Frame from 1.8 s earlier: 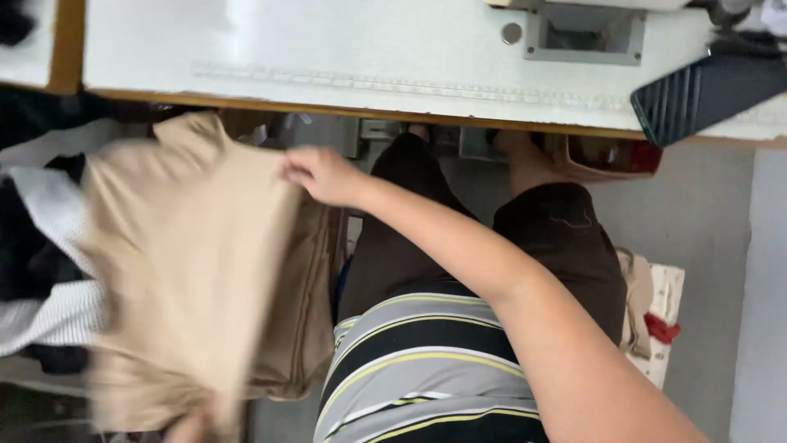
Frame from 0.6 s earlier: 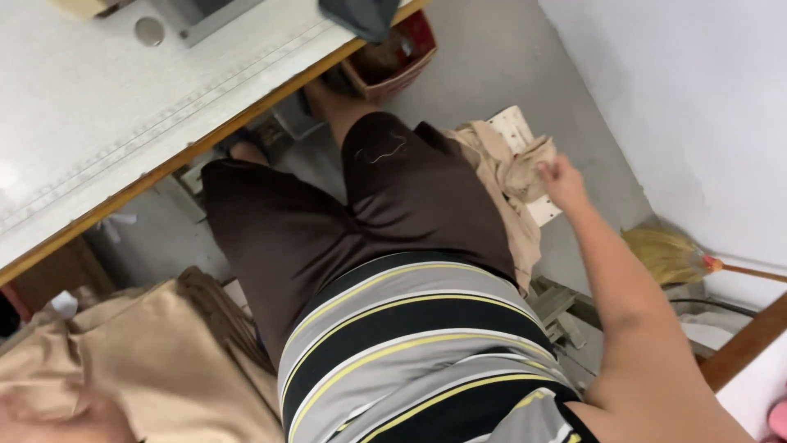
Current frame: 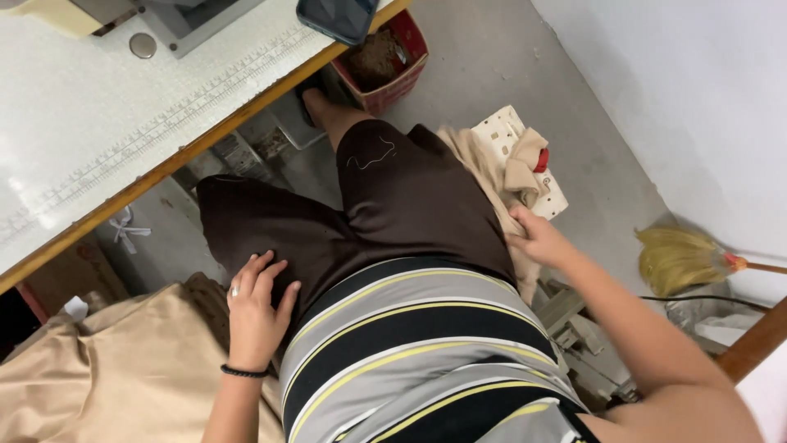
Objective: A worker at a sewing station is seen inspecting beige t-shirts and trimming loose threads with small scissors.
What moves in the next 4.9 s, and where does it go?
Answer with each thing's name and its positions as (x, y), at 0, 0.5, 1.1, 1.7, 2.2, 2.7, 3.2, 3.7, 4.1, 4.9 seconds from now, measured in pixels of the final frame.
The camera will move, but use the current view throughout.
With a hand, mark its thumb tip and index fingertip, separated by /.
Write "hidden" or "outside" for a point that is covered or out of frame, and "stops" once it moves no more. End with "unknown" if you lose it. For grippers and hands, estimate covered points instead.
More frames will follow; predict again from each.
beige t-shirt: (502, 203) (384, 230) (98, 146) (34, 226) (233, 354) (217, 350) (217, 359) (211, 370) (216, 368) (227, 338)
black thread snips: (278, 26) (278, 26) (278, 26) (278, 26) (278, 26) (278, 26) (278, 26) (278, 26) (278, 26) outside
left hand: (292, 280)/(281, 259) (259, 192)/(273, 173) outside unknown
right hand: (513, 231)/(515, 222) (456, 116)/(362, 178) outside outside (289, 291)/(266, 278) (267, 318)/(251, 320) (287, 342)/(256, 316) (276, 373)/(262, 351) (276, 302)/(276, 309) outside

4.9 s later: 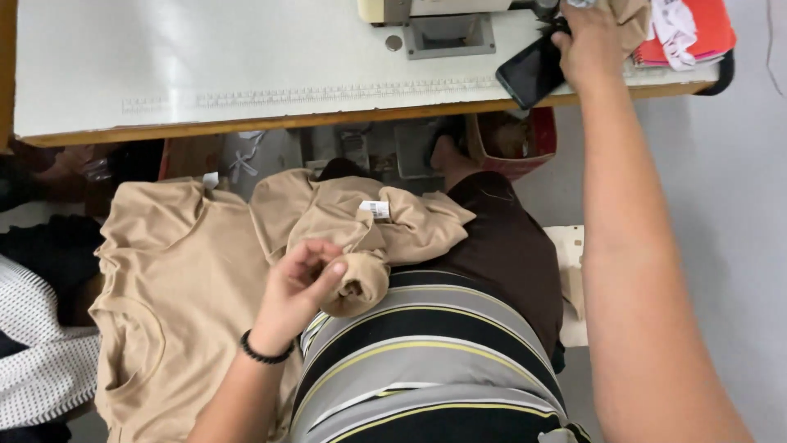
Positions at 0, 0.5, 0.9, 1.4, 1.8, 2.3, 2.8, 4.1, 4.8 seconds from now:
beige t-shirt: (350, 228) (351, 235) (333, 235) (326, 235) (331, 232) stops
black thread snips: (561, 25) (552, 45) (390, 239) (378, 259) (367, 273) (377, 275) (383, 275) (409, 262) (408, 228)
left hand: (345, 274)/(347, 261) (355, 255)/(348, 262) (365, 254)/(368, 249) (357, 256)/(361, 248) (355, 258)/(361, 249) (360, 261)/(365, 253) (362, 262)/(367, 254) (364, 268)/(368, 265) (377, 259)/(376, 246)
right hand: (565, 33)/(568, 3) (551, 54)/(554, 60) (386, 246)/(386, 229) (404, 244)/(390, 237) (376, 266)/(364, 251) (381, 268)/(367, 253) (385, 269)/(370, 256) (395, 260)/(387, 255) (409, 236)/(395, 224)

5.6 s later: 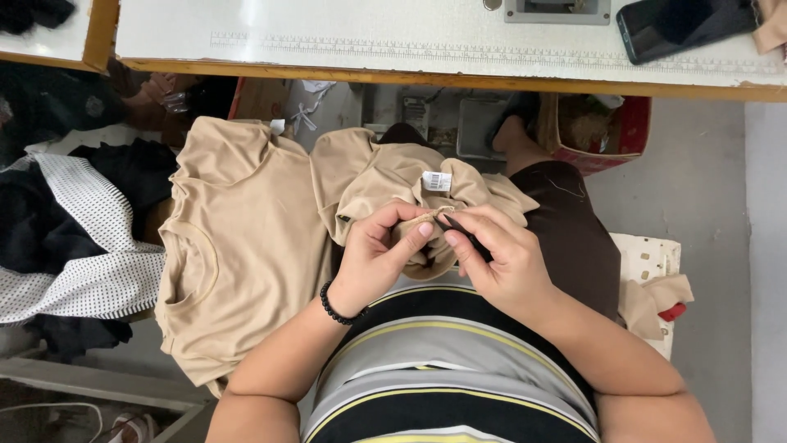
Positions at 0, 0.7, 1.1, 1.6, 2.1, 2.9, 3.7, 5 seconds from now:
black thread snips: (467, 236) (481, 221) (491, 226) (492, 220) (494, 200) (480, 217) (484, 210) (470, 241)
left hand: (430, 227)/(433, 215) (440, 227)/(443, 219) (437, 227)/(435, 217) (428, 222)/(431, 216) (447, 260)/(456, 230) (439, 241)/(425, 221) (431, 230)/(434, 222) (434, 224)/(438, 216)
right hand: (450, 233)/(440, 214) (472, 200)/(475, 170) (460, 230)/(472, 204) (465, 215)/(463, 217) (467, 218)/(461, 217) (444, 222)/(442, 223) (455, 217)/(449, 213) (451, 235)/(442, 224)

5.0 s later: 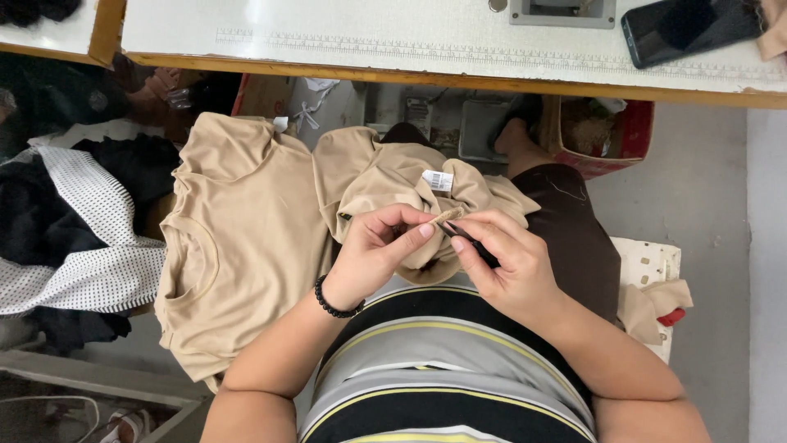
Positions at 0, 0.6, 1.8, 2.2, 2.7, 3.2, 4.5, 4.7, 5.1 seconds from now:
black thread snips: (472, 242) (476, 222) (500, 204) (516, 180) (475, 224) (497, 212) (478, 241) stops
left hand: (436, 225)/(441, 217) (446, 216)/(446, 218) (437, 227)/(451, 222) (437, 239)/(451, 239) (418, 234)/(426, 205) (442, 243)/(440, 219) (437, 233)/(437, 221) stops
right hand: (453, 236)/(445, 225) (466, 202)/(463, 225) (480, 226)/(477, 223) (495, 193)/(488, 189) (437, 259)/(443, 205) (464, 221)/(473, 194) (462, 236)/(451, 221) (463, 233)/(452, 221) (456, 229)/(447, 218)

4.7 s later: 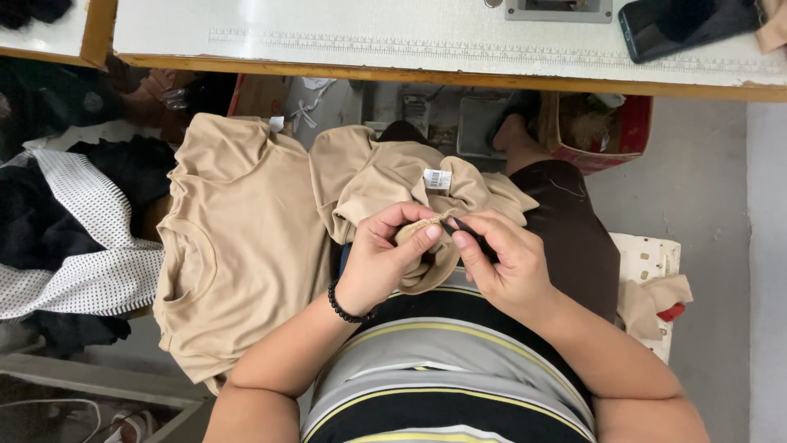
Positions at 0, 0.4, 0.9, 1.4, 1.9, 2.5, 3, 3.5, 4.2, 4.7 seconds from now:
black thread snips: (475, 239) (472, 238) (483, 227) (491, 235) (499, 222) (500, 207) (484, 210) (479, 231) stops
left hand: (438, 229)/(436, 216) (440, 231)/(439, 218) (444, 231)/(443, 221) (446, 227)/(447, 220) (452, 242)/(462, 232) (438, 229)/(441, 215) (436, 239)/(440, 232) (429, 234)/(429, 231) stops
right hand: (460, 232)/(448, 220) (452, 229)/(443, 217) (460, 226)/(455, 239) (462, 238)/(468, 220) (469, 240)/(471, 241) (471, 198)/(467, 202) (457, 212)/(448, 207) (464, 228)/(460, 220) (459, 226)/(453, 209) (461, 220)/(457, 217)

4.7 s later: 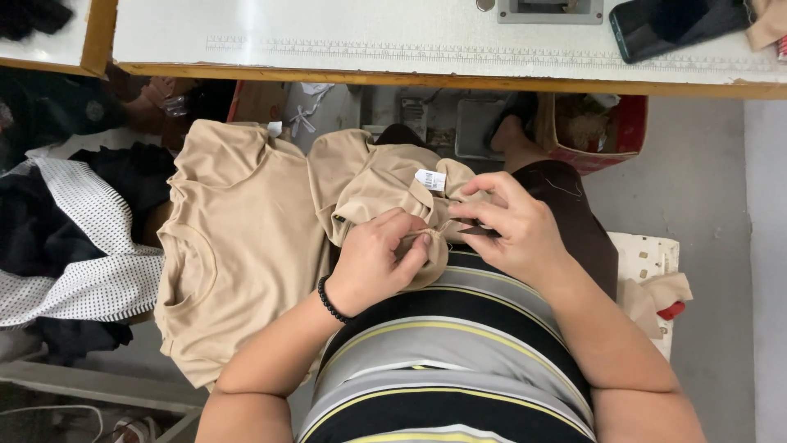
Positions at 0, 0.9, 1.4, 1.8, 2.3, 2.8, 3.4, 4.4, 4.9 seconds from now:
black thread snips: (477, 228) (468, 236) (470, 225) (470, 219) (474, 223) (490, 218) (509, 209) (473, 243) (474, 243)
left hand: (424, 238)/(424, 235) (423, 238)/(423, 235) (435, 243)/(439, 242) (429, 244)/(425, 241) (409, 211)/(424, 212) (435, 243)/(437, 228) (436, 243)/(424, 228) (429, 230)/(430, 225) (430, 230)/(433, 225)
right hand: (456, 221)/(453, 217) (446, 234)/(442, 232) (440, 237)/(437, 238) (458, 223)/(453, 220) (441, 238)/(444, 212) (461, 212)/(457, 223) (463, 218)/(488, 217) (455, 240)/(448, 222) (455, 237)/(445, 223)

